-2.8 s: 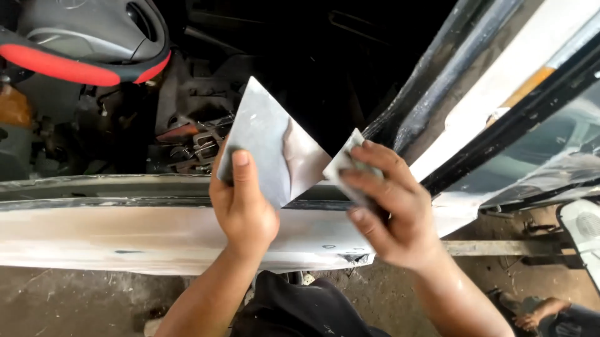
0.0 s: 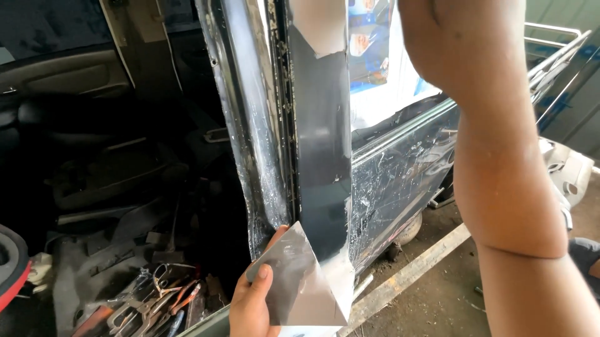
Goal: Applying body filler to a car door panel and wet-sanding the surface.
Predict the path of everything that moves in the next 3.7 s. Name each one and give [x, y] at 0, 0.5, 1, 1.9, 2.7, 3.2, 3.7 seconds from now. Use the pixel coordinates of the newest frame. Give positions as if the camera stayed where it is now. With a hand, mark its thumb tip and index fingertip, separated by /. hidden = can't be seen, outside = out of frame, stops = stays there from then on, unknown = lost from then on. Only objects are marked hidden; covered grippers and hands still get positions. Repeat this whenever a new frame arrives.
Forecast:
large metal putty blade with filler: [298, 283] [299, 278] [302, 281] [301, 283] [302, 283] [282, 278] [347, 222]
small metal filler spreader: hidden hidden hidden [334, 51] [339, 75] [384, 133] [438, 209]
left hand: [265, 264]/[282, 236] [271, 259]/[289, 231] [275, 260]/[291, 234] [273, 262]/[287, 238] [274, 262]/[289, 238] [256, 265]/[266, 246] [314, 220]/[317, 193]

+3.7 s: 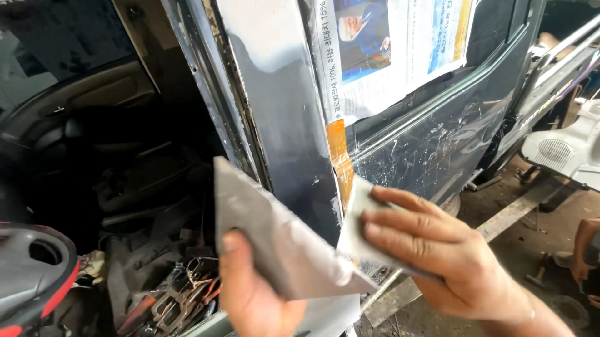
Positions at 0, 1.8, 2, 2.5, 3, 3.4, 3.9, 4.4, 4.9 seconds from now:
large metal putty blade with filler: [279, 239] [275, 239] [271, 232] [253, 215] [200, 314] outside [241, 323] outside [328, 318]
small metal filler spreader: [380, 229] outside outside [480, 75] [237, 228] [216, 243] [295, 243] [380, 314] [364, 304]
car door with filler patches: [216, 328] [217, 330] [211, 328] outside outside outside outside stops
left hand: [231, 243]/[251, 204] [242, 236]/[252, 218] [237, 228]/[246, 208] [226, 214]/[232, 197] [169, 304]/[180, 287] outside/[181, 336] [210, 323]/[221, 303] [313, 316]/[329, 308] [323, 327]/[330, 306]
right hand: [402, 252]/[370, 224] outside [540, 1]/outside [521, 97]/[486, 69] [263, 233]/[240, 234] [241, 252]/[217, 258] [316, 244]/[305, 234] [375, 302]/[365, 284] [374, 329]/[352, 309]

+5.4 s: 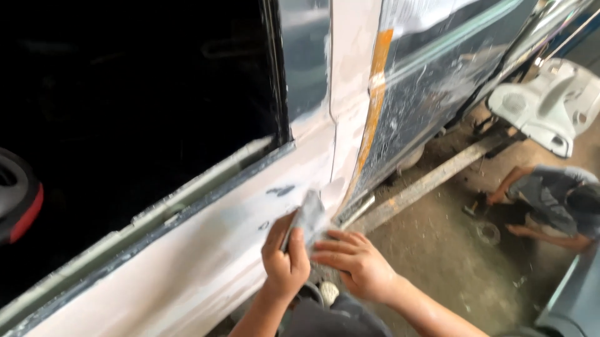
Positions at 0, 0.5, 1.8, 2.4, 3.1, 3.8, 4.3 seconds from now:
large metal putty blade with filler: [306, 223] [307, 234] [269, 206] [274, 202] [288, 194] [218, 154] [221, 156]
small metal filler spreader: [323, 241] [346, 243] [343, 117] [339, 119] [340, 181] [386, 125] [344, 106]
left hand: [294, 226]/[295, 209] [283, 226]/[294, 216] [255, 214]/[254, 207] [258, 210]/[261, 203] [277, 205]/[286, 203] [195, 171]/[190, 153] [199, 173]/[191, 155]
right hand: [344, 264]/[319, 252] [349, 266]/[337, 242] [350, 136]/[335, 121] [345, 133]/[329, 123] [349, 198]/[336, 182] [418, 107]/[372, 108] [336, 136]/[335, 107]

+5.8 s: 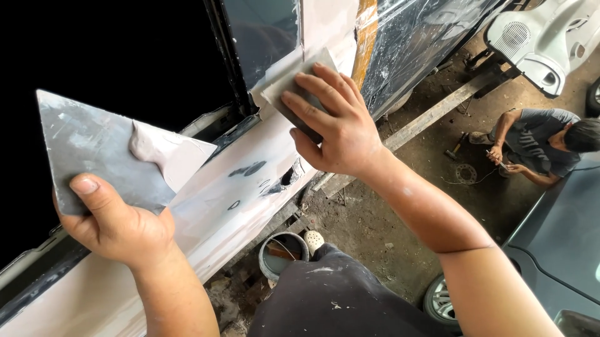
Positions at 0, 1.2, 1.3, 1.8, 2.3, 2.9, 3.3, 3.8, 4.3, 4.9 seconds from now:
large metal putty blade with filler: [117, 154] [111, 157] [114, 161] [114, 159] [115, 158] [114, 157] [105, 161] [140, 177] [149, 182] [249, 191]
small metal filler spreader: [302, 94] [285, 107] [286, 110] [283, 115] [276, 121] [298, 109] [299, 111] [299, 107] [303, 114] [321, 155]
left hand: [85, 190]/[68, 159] [79, 192]/[73, 160] [80, 192]/[74, 161] [86, 195]/[76, 164] [85, 193]/[78, 161] [85, 191]/[69, 160] [80, 194]/[65, 163] [105, 207]/[110, 179] [115, 205]/[119, 175] [220, 198]/[227, 176]
right hand: [298, 129]/[287, 96] [283, 138]/[268, 112] [285, 139]/[270, 115] [284, 145]/[267, 119] [275, 153]/[259, 127] [295, 141]/[290, 112] [294, 142]/[291, 116] [299, 141]/[290, 111] [300, 149]/[292, 121] [325, 184]/[314, 153]

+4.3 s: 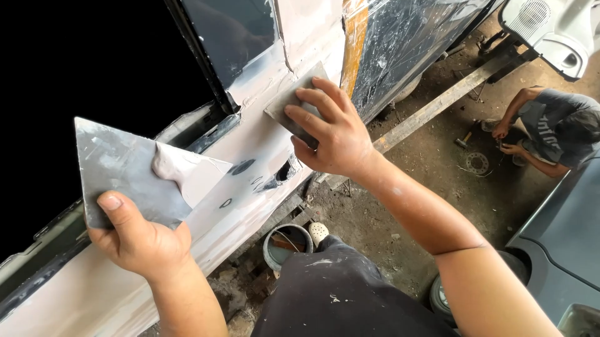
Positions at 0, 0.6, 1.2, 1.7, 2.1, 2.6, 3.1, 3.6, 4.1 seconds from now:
large metal putty blade with filler: [142, 176] [247, 182] [238, 191] [236, 195] [268, 206] [264, 224] [271, 224] [319, 239] [326, 246]
small metal filler spreader: [300, 101] [319, 143] [325, 65] [328, 112] [323, 204] [302, 224] [322, 257] [321, 295] [328, 296]
left hand: [108, 201]/[112, 170] [217, 190]/[224, 168] [201, 198]/[208, 173] [200, 201]/[208, 174] [244, 213]/[254, 194] [263, 228]/[261, 214] [240, 225]/[253, 208] [132, 197]/[130, 180] [189, 198]/[193, 190]
right hand: [298, 138]/[289, 109] [324, 173]/[312, 142] [326, 105]/[313, 71] [329, 137]/[317, 111] [340, 234]/[319, 215] [316, 254]/[298, 241] [335, 267]/[320, 249] [342, 319]/[319, 265] [340, 316]/[325, 269]

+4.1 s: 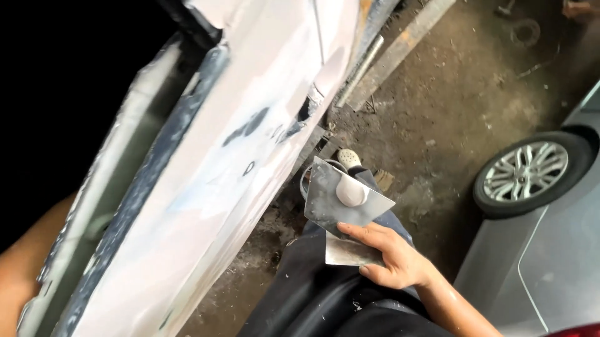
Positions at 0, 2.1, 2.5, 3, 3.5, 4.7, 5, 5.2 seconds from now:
large metal putty blade with filler: [342, 198] [413, 96] [482, 40] [482, 98] [473, 136] [465, 130] [528, 98] [544, 111]
small metal filler spreader: [351, 251] [407, 143] [525, 64] [531, 107] [519, 136] [560, 36] [532, 83] [535, 105]
car door with filler patches: [192, 201] hidden hidden hidden [595, 298] stops
right hand: [365, 271]/[344, 223] [421, 161]/[406, 122] [550, 66]/[500, 57] [559, 99]/[511, 106] [540, 121]/[499, 137] [593, 37]/[560, 37] [561, 97]/[546, 101] [572, 111]/[555, 120]

